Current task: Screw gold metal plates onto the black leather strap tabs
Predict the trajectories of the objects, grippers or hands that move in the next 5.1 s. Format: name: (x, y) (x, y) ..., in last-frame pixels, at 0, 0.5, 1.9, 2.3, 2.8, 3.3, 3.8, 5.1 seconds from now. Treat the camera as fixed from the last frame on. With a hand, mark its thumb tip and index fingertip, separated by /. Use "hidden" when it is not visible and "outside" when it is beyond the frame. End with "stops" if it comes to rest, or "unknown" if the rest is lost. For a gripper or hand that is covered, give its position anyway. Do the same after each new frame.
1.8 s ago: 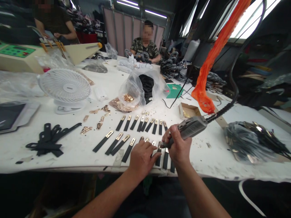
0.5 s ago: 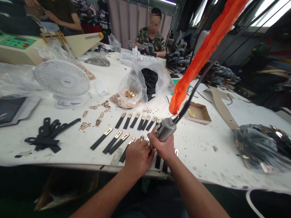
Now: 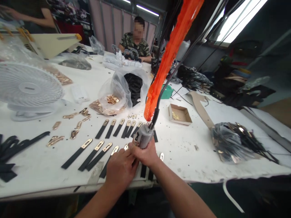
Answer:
gray electric screwdriver: (144, 136) (179, 129) (163, 134) (161, 134) (160, 136) (160, 136) (154, 133) (133, 134)
black strap tab with gold plate: (137, 158) (141, 156) (132, 163) (131, 162) (132, 160) (133, 160) (132, 168) (132, 168)
left hand: (135, 155)/(136, 153) (137, 155)/(135, 159) (140, 159)/(138, 156) (137, 158)/(137, 159) (138, 158)/(137, 159) (139, 159)/(136, 158) (128, 161)/(127, 158) (128, 158)/(129, 156)
right hand: (128, 145)/(136, 147) (168, 126)/(166, 132) (151, 130)/(150, 138) (149, 130)/(148, 138) (146, 133)/(147, 141) (147, 132)/(147, 141) (139, 132)/(141, 138) (117, 143)/(125, 148)

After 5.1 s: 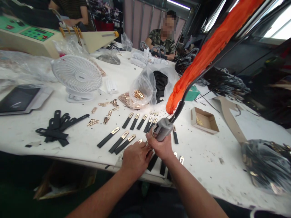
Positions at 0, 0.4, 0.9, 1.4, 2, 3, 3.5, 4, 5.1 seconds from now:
gray electric screwdriver: (162, 129) (162, 129) (218, 130) (210, 128) (190, 131) (185, 132) (185, 131) (175, 128) (159, 126)
black strap tab with gold plate: hidden hidden (158, 150) (155, 152) (150, 154) (149, 152) (148, 153) (143, 150) (146, 147)
left hand: (150, 151)/(150, 150) (149, 149)/(150, 148) (150, 148)/(149, 149) (150, 148)/(150, 148) (155, 153)/(152, 150) (153, 152)/(152, 152) (153, 151)/(151, 150) (145, 149)/(143, 147) (145, 147)/(144, 148)
right hand: (147, 134)/(152, 140) (146, 134)/(153, 140) (204, 123)/(200, 130) (201, 120)/(198, 126) (175, 127)/(171, 136) (171, 129)/(168, 136) (169, 128)/(166, 135) (160, 124)/(160, 131) (143, 129)/(147, 136)

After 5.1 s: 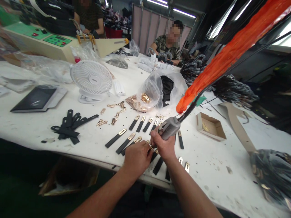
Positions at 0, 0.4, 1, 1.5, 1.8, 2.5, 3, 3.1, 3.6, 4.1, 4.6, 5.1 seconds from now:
gray electric screwdriver: (167, 129) (162, 127) (180, 132) (264, 162) (274, 165) (239, 146) (231, 140) (216, 138) (179, 134) (178, 134) stops
black strap tab with gold plate: (152, 150) (152, 152) (153, 156) (149, 154) stops
black strap tab with gold plate: (154, 146) (154, 146) (154, 146) (151, 149) (154, 147) (154, 152) (151, 151) (150, 152) (142, 155) stops
left hand: (151, 149)/(150, 150) (151, 150)/(151, 148) (151, 149)/(150, 151) (150, 149)/(149, 148) (151, 148)/(148, 150) (150, 152)/(150, 151) (148, 151)/(147, 149) (149, 153)/(147, 150) (147, 153)/(146, 153) (146, 152)/(145, 154) stops
right hand: (151, 131)/(155, 138) (146, 135)/(152, 139) (164, 133)/(164, 137) (247, 152)/(234, 156) (258, 151)/(245, 156) (228, 135)/(223, 142) (218, 129)/(211, 136) (203, 127)/(197, 135) (164, 127)/(164, 137) (164, 128)/(163, 135) (162, 129)/(161, 137) (159, 131)/(160, 137)

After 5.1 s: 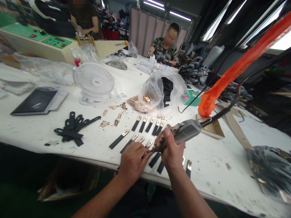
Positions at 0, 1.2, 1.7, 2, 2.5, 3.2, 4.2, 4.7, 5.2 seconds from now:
gray electric screwdriver: (181, 133) (184, 132) (172, 127) (168, 127) (158, 125) (152, 124) (178, 101) (173, 100) (170, 102)
left hand: (150, 152)/(149, 154) (150, 151)/(149, 150) (148, 148)/(146, 147) (147, 147)/(146, 148) (147, 147)/(146, 149) (143, 145)/(145, 145) stops
right hand: (165, 130)/(165, 136) (170, 127)/(168, 134) (159, 123)/(160, 130) (154, 123)/(156, 130) (142, 128)/(147, 135) (138, 130)/(146, 133) (170, 97)/(170, 102) (165, 97)/(166, 103) (159, 99)/(160, 106)

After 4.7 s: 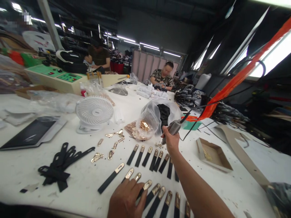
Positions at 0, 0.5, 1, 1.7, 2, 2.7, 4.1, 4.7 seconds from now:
gray electric screwdriver: (172, 129) (169, 133) (163, 152) (160, 158) (160, 157) (161, 159) (161, 160) (161, 162)
black strap tab with gold plate: (136, 179) (136, 179) (134, 185) (133, 185) (133, 185) (133, 186) stops
left hand: (141, 188)/(144, 188) (141, 187)/(144, 188) (136, 183)/(135, 178) (137, 183)/(137, 185) stops
right hand: (164, 126)/(166, 131) (158, 130)/(159, 136) (150, 149)/(151, 158) (144, 155)/(147, 163) (143, 157)/(146, 163) (143, 158)/(146, 163) (144, 156)/(147, 164) (142, 162)/(145, 169)

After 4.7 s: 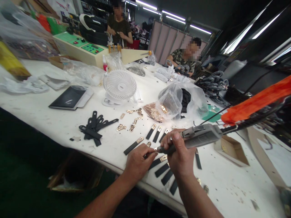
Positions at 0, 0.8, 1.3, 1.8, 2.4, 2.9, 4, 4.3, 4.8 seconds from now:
gray electric screwdriver: (194, 137) (191, 138) (193, 139) (191, 139) (188, 139) (180, 136) (175, 135) (174, 135) (170, 135)
left hand: (155, 153)/(156, 155) (155, 153)/(155, 156) (155, 153)/(155, 156) (155, 154)/(155, 157) (155, 154)/(155, 157) (151, 155)/(151, 156) stops
right hand: (173, 133)/(173, 140) (171, 135)/(171, 141) (173, 135)/(173, 141) (170, 135)/(170, 141) (167, 134)/(169, 139) (164, 132)/(165, 138) (159, 133)/(161, 138) (156, 134)/(159, 141) (153, 137)/(158, 144)

